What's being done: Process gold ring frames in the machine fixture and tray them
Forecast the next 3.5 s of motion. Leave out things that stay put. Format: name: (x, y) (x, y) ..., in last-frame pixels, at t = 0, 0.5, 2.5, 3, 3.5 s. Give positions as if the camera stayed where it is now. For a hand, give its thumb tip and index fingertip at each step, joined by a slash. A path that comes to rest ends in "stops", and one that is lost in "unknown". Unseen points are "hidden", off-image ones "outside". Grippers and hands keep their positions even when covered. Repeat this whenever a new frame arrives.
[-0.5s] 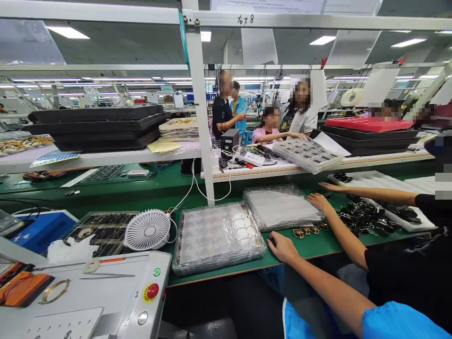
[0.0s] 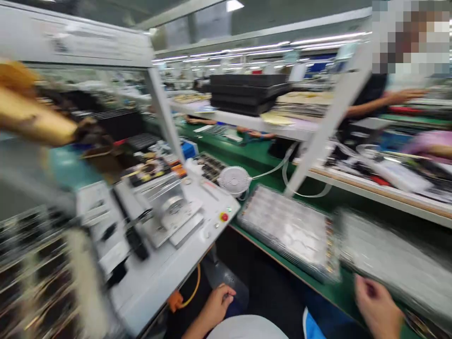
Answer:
left hand: (229, 300)/(235, 297) (97, 327)/(111, 306) unknown

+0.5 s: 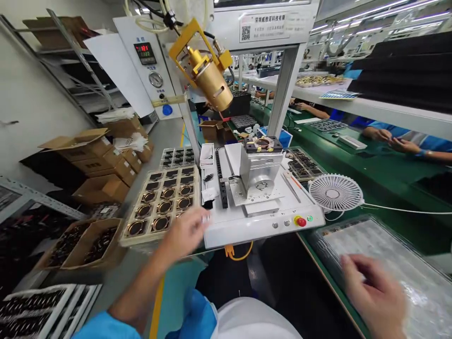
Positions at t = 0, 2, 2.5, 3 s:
right hand: (341, 264)/(344, 263) (296, 238)/(307, 210) (297, 236)/(308, 209) (304, 294)/(312, 256)

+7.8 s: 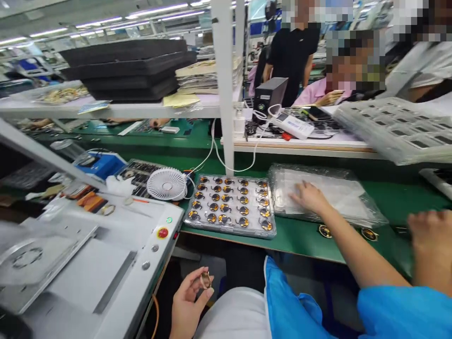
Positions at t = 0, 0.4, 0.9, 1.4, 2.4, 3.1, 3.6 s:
open gold ring frame: (206, 280) (189, 291) (181, 294) (169, 298) (151, 332) outside outside
round black display with flex cable: (194, 216) (192, 214) (185, 228) (174, 250) hidden (140, 297) (122, 302)
empty clear plastic tray: (325, 195) (314, 194) stops
left hand: (207, 287)/(201, 272) (191, 303)/(185, 286) unknown
right hand: (287, 194)/(291, 185) (191, 218)/(192, 216) unknown

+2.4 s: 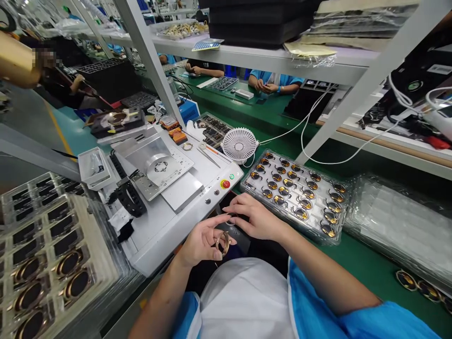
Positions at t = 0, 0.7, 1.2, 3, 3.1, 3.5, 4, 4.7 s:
open gold ring frame: (222, 243) (205, 244) (196, 237) hidden (233, 227) (226, 220) (225, 227) (225, 229)
round black display with flex cable: hidden (214, 216) (201, 212) (243, 208) (241, 207) (245, 208) (230, 224) (225, 229)
left hand: (219, 259)/(230, 218) (196, 256)/(207, 216) (192, 245)/(198, 214) unknown
right hand: (230, 221)/(221, 212) (216, 215)/(209, 213) (201, 185)/(204, 187) (244, 206)/(237, 207) (244, 205)/(237, 206) (244, 206)/(243, 208) (226, 228)/(236, 221) (225, 230)/(229, 216)

